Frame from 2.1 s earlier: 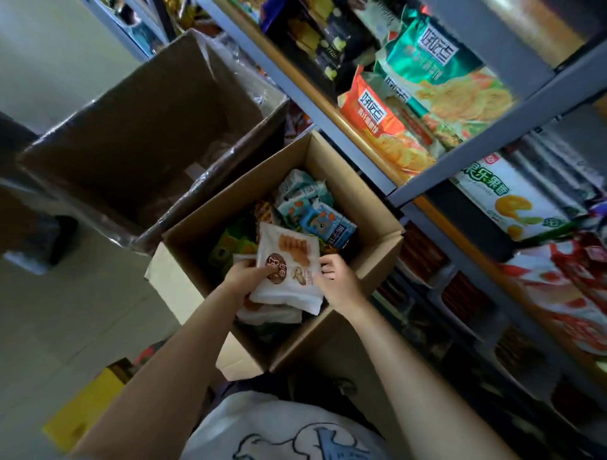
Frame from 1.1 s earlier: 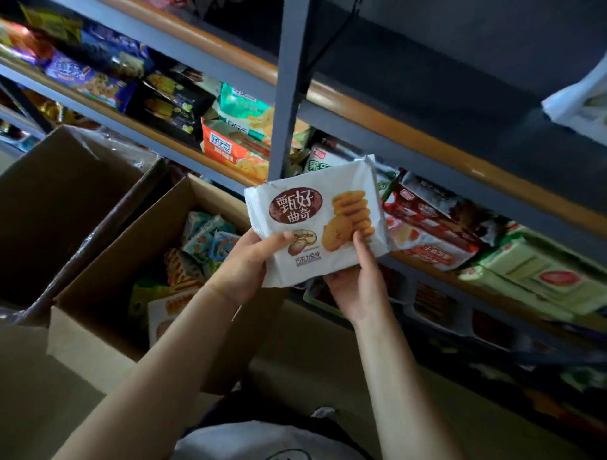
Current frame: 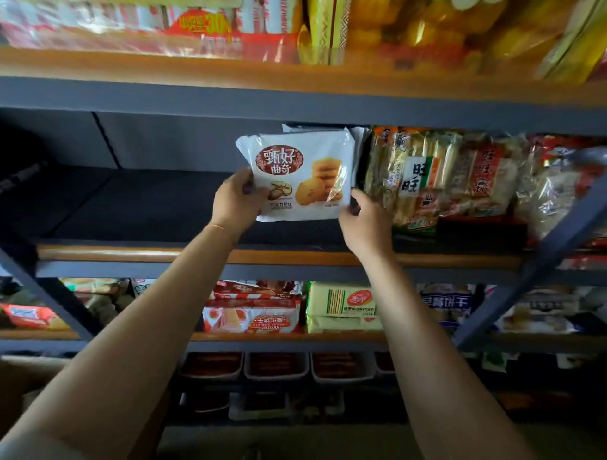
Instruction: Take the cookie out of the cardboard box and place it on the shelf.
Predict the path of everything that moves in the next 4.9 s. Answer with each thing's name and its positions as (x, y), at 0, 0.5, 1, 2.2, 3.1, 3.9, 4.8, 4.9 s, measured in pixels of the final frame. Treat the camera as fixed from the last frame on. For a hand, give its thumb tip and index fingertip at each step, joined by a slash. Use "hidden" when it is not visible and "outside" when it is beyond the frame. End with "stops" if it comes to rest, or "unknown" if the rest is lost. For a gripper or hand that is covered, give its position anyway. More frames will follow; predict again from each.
white cookie pack with brown label: (300, 176) (319, 170) (319, 169) hidden hidden (320, 149) stops
white cookie pack with orange label: hidden hidden hidden outside outside (162, 299) (316, 179) (315, 174)
left hand: (267, 193)/(267, 184) (301, 178)/(292, 174) (295, 183)/(284, 164) outside outside (171, 328)/(187, 300) (283, 189)/(277, 190) (282, 185)/(279, 184)
right hand: (346, 207)/(346, 189) (331, 191)/(340, 187) (327, 191)/(338, 186) outside outside/(14, 413) (229, 273)/(223, 274) (341, 198)/(358, 196) (343, 194)/(357, 192)

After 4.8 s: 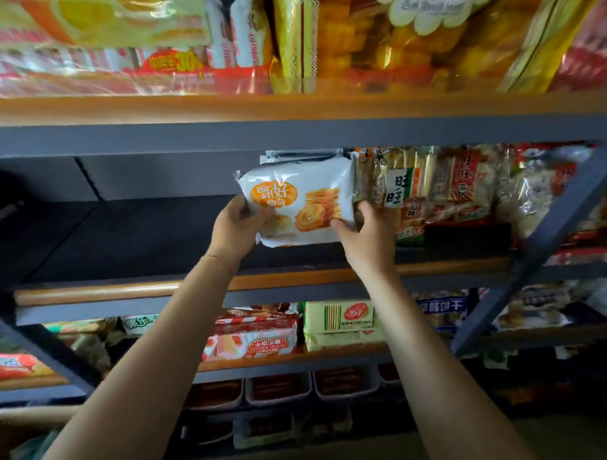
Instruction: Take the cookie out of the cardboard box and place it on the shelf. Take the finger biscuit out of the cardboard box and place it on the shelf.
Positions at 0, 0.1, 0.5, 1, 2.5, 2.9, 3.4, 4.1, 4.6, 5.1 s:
red-striped finger biscuit pack: outside outside outside outside outside outside outside (84, 342) (213, 228) (223, 186)
left hand: (269, 211)/(263, 212) (268, 207)/(265, 206) (288, 203)/(277, 203) (302, 211)/(280, 197) outside outside outside (54, 363)/(63, 352) (210, 260)/(190, 240) (220, 210)/(207, 193)
right hand: (328, 216)/(344, 212) (330, 211)/(343, 207) (321, 211)/(352, 193) (357, 224)/(386, 188) outside outside outside (89, 357)/(100, 356) (230, 258)/(237, 252) (225, 211)/(234, 206)

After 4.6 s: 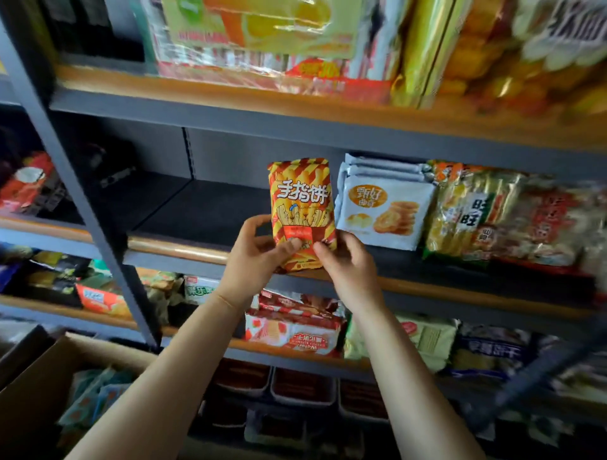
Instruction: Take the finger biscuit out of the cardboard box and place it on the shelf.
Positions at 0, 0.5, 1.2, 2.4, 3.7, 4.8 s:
red-striped finger biscuit pack: (303, 214) (303, 184) (315, 171) hidden hidden (328, 156)
green-striped finger biscuit pack: (102, 435) (102, 435) (102, 435) (102, 435) (76, 455) (55, 337)
left hand: (298, 241)/(281, 221) (298, 204)/(289, 187) (309, 193)/(304, 180) outside outside (15, 327)/(89, 301)
right hand: (314, 243)/(318, 240) (303, 205)/(310, 202) (310, 181)/(327, 185) outside/(88, 420) (73, 436)/(105, 438) (137, 320)/(139, 318)

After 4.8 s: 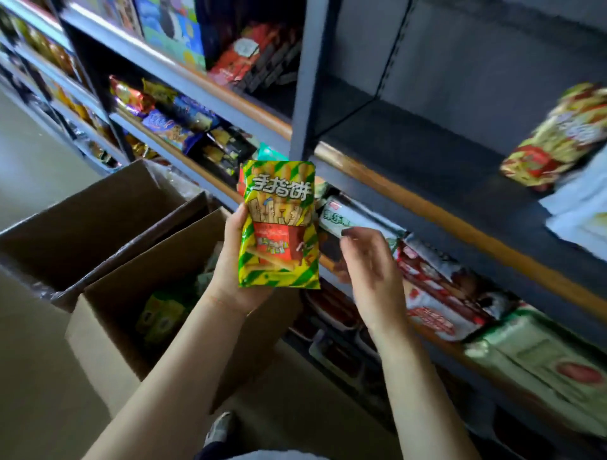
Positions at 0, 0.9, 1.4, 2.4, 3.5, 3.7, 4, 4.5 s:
green-striped finger biscuit pack: (279, 224) (556, 157) (559, 150) (586, 163) (590, 157) stops
orange-striped finger biscuit pack: hidden hidden hidden hidden hidden (238, 290) (239, 299) (241, 308)
left hand: (258, 201)/(295, 198) (553, 178)/(532, 155) (560, 166)/(530, 125) (586, 178)/(574, 153) (303, 238)/(310, 247) (209, 274)/(211, 273) (151, 299)/(139, 276) (145, 299)/(139, 291)
right hand: (344, 239)/(339, 237) (572, 190)/(567, 187) (549, 176)/(575, 160) (598, 198)/(594, 186) (391, 217)/(378, 215) (266, 255)/(258, 258) (223, 289)/(229, 287) (231, 296)/(257, 293)

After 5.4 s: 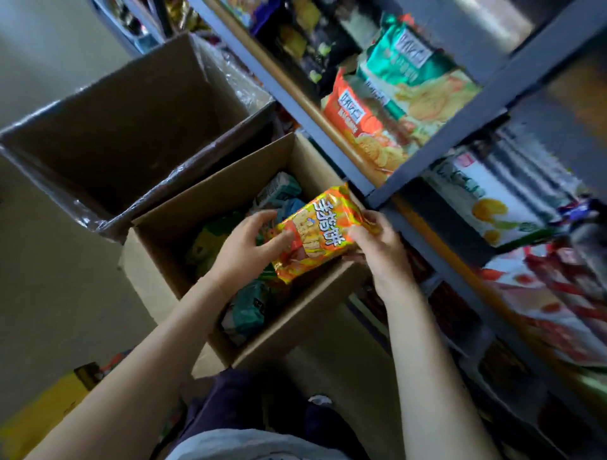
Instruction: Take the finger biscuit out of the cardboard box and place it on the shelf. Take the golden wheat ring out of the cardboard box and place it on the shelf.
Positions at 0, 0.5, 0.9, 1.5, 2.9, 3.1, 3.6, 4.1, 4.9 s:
orange-striped finger biscuit pack: (315, 232) outside outside outside hidden hidden hidden hidden hidden
green golden wheat ring pack: (222, 253) (222, 253) (222, 253) (222, 253) (222, 253) (222, 253) (222, 253) (224, 258) (398, 247)
left hand: (294, 233)/(282, 217) outside outside outside (264, 264)/(260, 265) (198, 259)/(156, 228) (190, 264)/(151, 244) (189, 262)/(151, 247) (361, 216)/(348, 210)
right hand: (346, 227)/(352, 216) outside outside outside (355, 255)/(351, 261) (285, 249)/(286, 254) (224, 262)/(246, 254) (238, 245)/(246, 239) (471, 218)/(457, 229)

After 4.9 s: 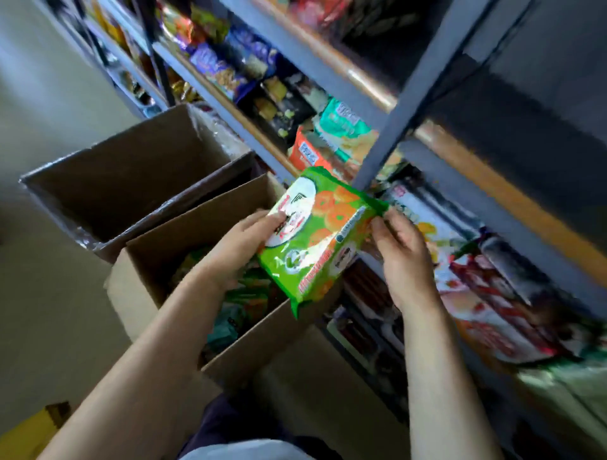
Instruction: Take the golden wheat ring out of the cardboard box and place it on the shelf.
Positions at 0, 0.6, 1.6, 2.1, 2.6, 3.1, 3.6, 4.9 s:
green golden wheat ring pack: (318, 237) outside outside outside outside stops
green golden wheat ring pack: (188, 265) (188, 265) (188, 265) (188, 265) (188, 265) (188, 265) (188, 266) (546, 180)
left hand: (293, 217)/(291, 219) outside outside outside (443, 169)/(448, 179) (188, 260)/(170, 254) (170, 262)/(121, 243) (504, 188)/(483, 157)
right hand: (368, 217)/(359, 224) outside outside outside (531, 164)/(517, 185) (246, 259)/(245, 267) (188, 261)/(197, 245) (574, 239)/(602, 205)

